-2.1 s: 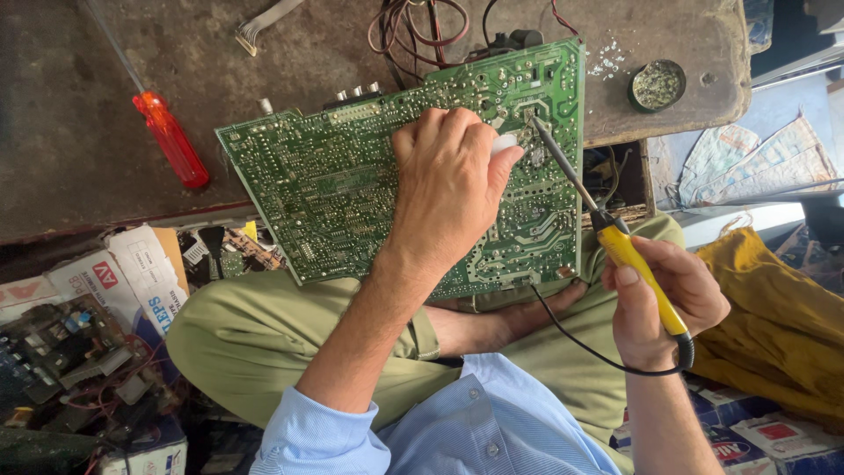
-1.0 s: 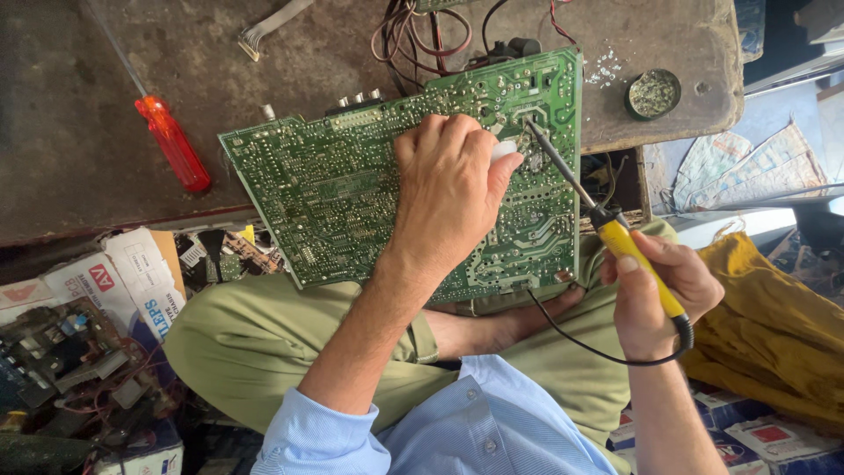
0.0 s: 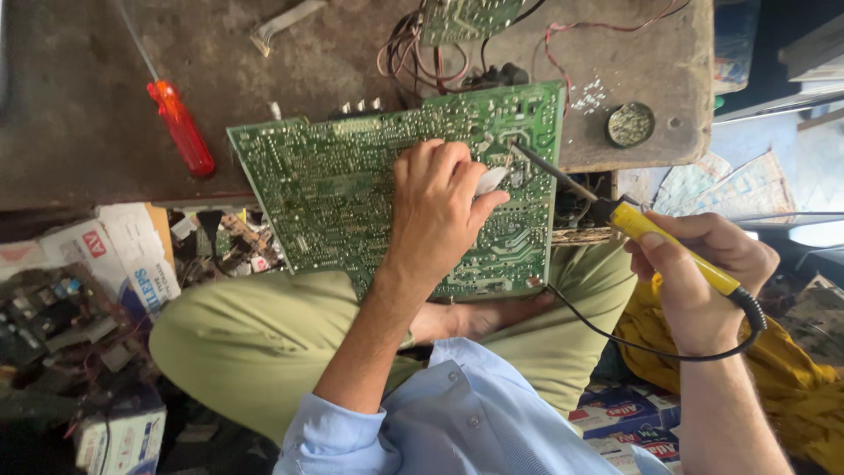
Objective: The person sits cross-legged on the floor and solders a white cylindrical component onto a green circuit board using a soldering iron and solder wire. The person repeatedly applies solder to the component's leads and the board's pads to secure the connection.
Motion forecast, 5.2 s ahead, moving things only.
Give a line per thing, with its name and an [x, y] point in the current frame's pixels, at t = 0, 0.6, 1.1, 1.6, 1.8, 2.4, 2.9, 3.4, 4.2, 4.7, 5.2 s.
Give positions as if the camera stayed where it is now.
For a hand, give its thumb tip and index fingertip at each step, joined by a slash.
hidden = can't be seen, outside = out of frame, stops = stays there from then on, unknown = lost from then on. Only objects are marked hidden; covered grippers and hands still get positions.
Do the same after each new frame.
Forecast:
yellow-handled soldering iron: [626, 218] [612, 230] [617, 226] [619, 224] [622, 220] [627, 215] [627, 213] [625, 213] [647, 285] [636, 266] [604, 279]
small white spool of copper braid: [489, 181] [477, 174] [479, 171] [482, 173] [481, 174] [484, 176] [485, 177] [485, 177] [268, 222] [111, 255] [481, 193]
left hand: [508, 200]/[483, 176] [491, 191]/[474, 170] [493, 187]/[476, 177] [495, 188]/[475, 179] [494, 188]/[475, 181] [497, 192]/[478, 179] [499, 192]/[477, 183] [497, 193]/[477, 180] [272, 295]/[254, 268] [148, 268]/[128, 248] [499, 208]/[480, 196]
right hand: [656, 233]/[647, 231] [637, 248]/[628, 245] [644, 244]/[639, 241] [643, 241]/[636, 236] [645, 236]/[635, 230] [652, 230]/[643, 225] [654, 227]/[645, 225] [653, 233]/[645, 224] [680, 305]/[669, 295] [658, 299]/[658, 279] [619, 294]/[630, 286]

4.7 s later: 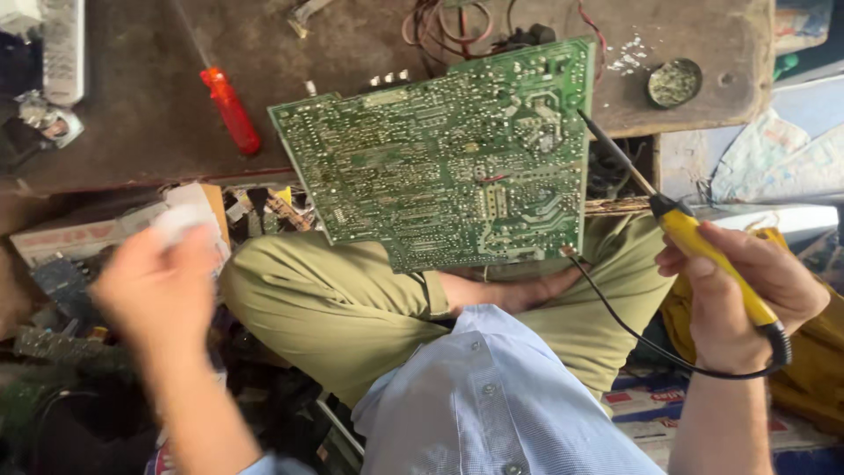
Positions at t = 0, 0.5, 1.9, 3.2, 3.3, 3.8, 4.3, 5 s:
yellow-handled soldering iron: [677, 224] [642, 241] [626, 215] [662, 187] [664, 186] [663, 175] [679, 251] [784, 237]
small white spool of copper braid: [178, 222] [511, 157] [509, 140] [517, 141] [517, 141] [515, 127] [445, 148] [339, 197]
left hand: [208, 233]/[192, 216] [529, 171]/[510, 160] [522, 155]/[501, 149] [531, 156]/[507, 147] [531, 156]/[507, 146] [530, 146]/[509, 140] [453, 169]/[432, 157] [343, 218]/[335, 210]
right hand: [700, 257]/[702, 238] [658, 257]/[671, 248] [644, 228]/[647, 225] [685, 201]/[683, 200] [687, 199]/[685, 200] [686, 196]/[680, 191] [709, 276]/[707, 262] [801, 268]/[811, 253]

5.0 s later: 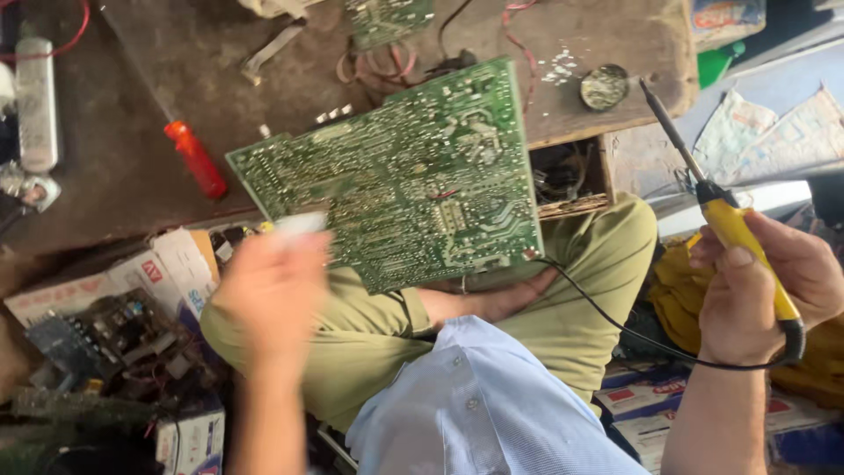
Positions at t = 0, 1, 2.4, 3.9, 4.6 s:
yellow-handled soldering iron: [720, 215] [667, 177] [604, 244] [560, 247] [549, 239]
small white spool of copper braid: [299, 227] [581, 117] [407, 180] [435, 175] [437, 169]
left hand: [305, 247]/[297, 239] [591, 127]/[578, 116] [414, 190]/[395, 150] [449, 209]/[437, 152] [453, 199]/[436, 148]
right hand: [739, 243]/[747, 227] [679, 196]/[687, 181] [624, 263]/[631, 246] [569, 263]/[583, 244] [560, 256]/[570, 239]

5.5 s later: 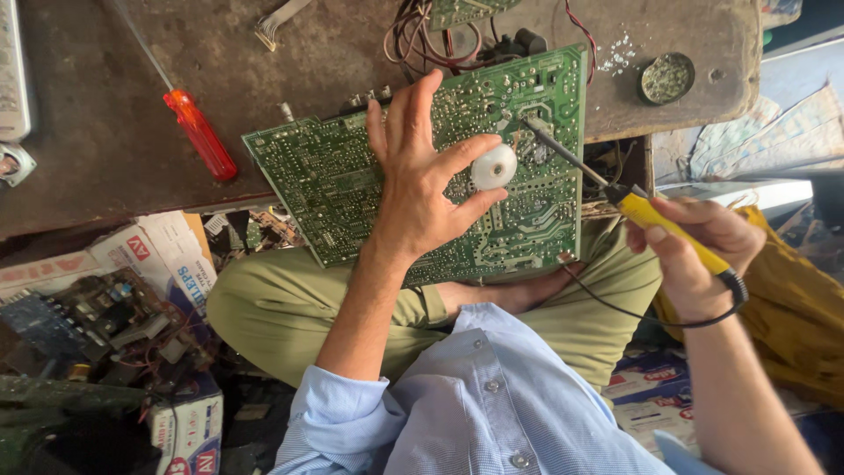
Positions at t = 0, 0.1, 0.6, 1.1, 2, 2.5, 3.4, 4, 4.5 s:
yellow-handled soldering iron: [636, 207] [645, 198] [660, 184] [682, 161] [709, 107] [715, 108] [715, 112] [642, 198] [643, 201]
right hand: [654, 226]/[654, 216] [668, 215]/[669, 207] [679, 199]/[682, 188] [710, 173]/[713, 159] [747, 117]/[745, 98] [750, 120]/[745, 103] [745, 124]/[731, 99] [658, 213]/[659, 202] [659, 217]/[663, 204]

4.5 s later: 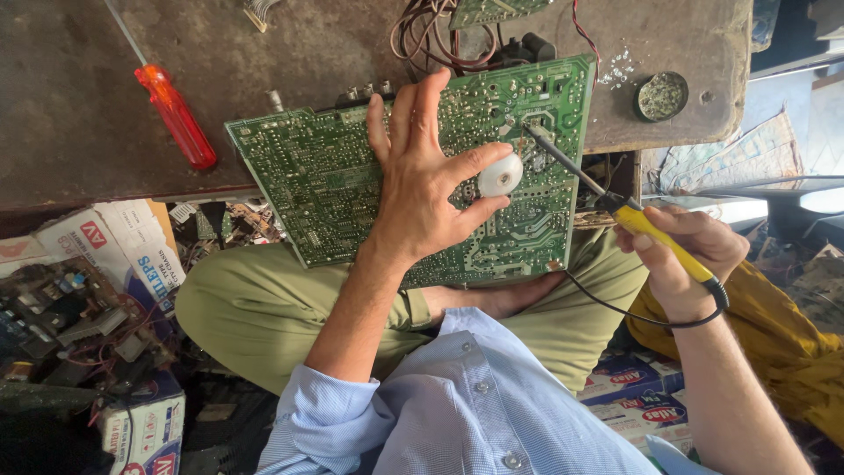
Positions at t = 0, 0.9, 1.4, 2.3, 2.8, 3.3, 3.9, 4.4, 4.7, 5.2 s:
yellow-handled soldering iron: [629, 218] [637, 212] [623, 214] [620, 215] [666, 275] [727, 257] [740, 248] [705, 215] [698, 205] [694, 208]
small white spool of copper braid: [500, 174] [499, 174] [498, 175] [494, 175] outside [240, 295] [643, 125] [613, 114] stops
left hand: [506, 205]/[506, 155] [507, 207]/[506, 157] [505, 207]/[501, 155] [503, 205]/[502, 152] [160, 408]/[144, 354] [257, 336]/[230, 265] [646, 139]/[650, 111] [618, 124]/[616, 93] stops
right hand: [644, 235]/[647, 222] [658, 225]/[655, 220] [640, 233]/[636, 223] [645, 233]/[641, 223] [692, 294]/[683, 283] [743, 285]/[749, 272] [748, 274]/[756, 262] [712, 231]/[721, 221] [702, 223]/[716, 209] [697, 225]/[712, 209]

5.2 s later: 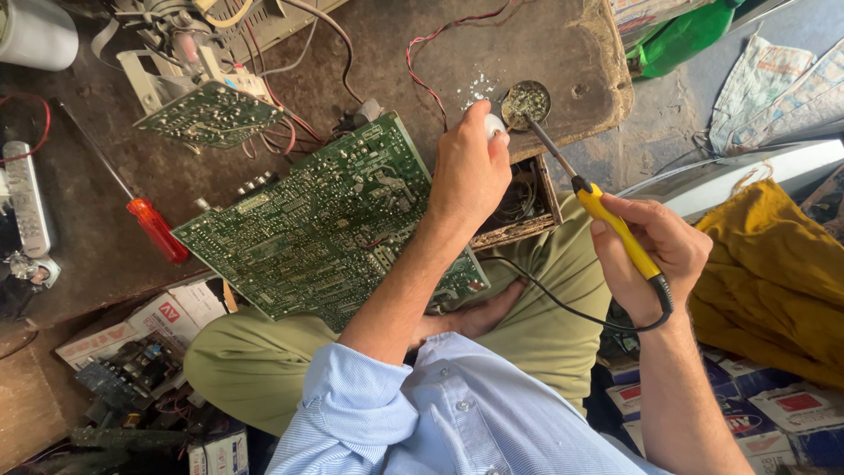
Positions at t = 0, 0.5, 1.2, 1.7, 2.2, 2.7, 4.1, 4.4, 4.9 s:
yellow-handled soldering iron: [592, 202] [586, 196] [564, 286] [465, 315] [428, 310] [433, 297] [474, 285] [456, 271] [431, 265]
small white spool of copper braid: [494, 127] [494, 126] [382, 231] [293, 225] [326, 226] [328, 218] [315, 212] [324, 202] [326, 198]
left hand: [502, 134]/[488, 105] [503, 135]/[488, 106] [386, 239]/[378, 195] [319, 247]/[280, 199] [347, 257]/[321, 206] [350, 250]/[322, 198] [319, 209]/[303, 215] [330, 198]/[313, 210] [330, 194]/[316, 205]
right hand: [602, 218]/[609, 200] [596, 220]/[601, 200] [579, 303]/[588, 284] [469, 331]/[471, 320] [436, 324]/[437, 313] [445, 315]/[447, 305] [476, 312]/[490, 286] [460, 298]/[470, 269] [437, 292]/[442, 261]

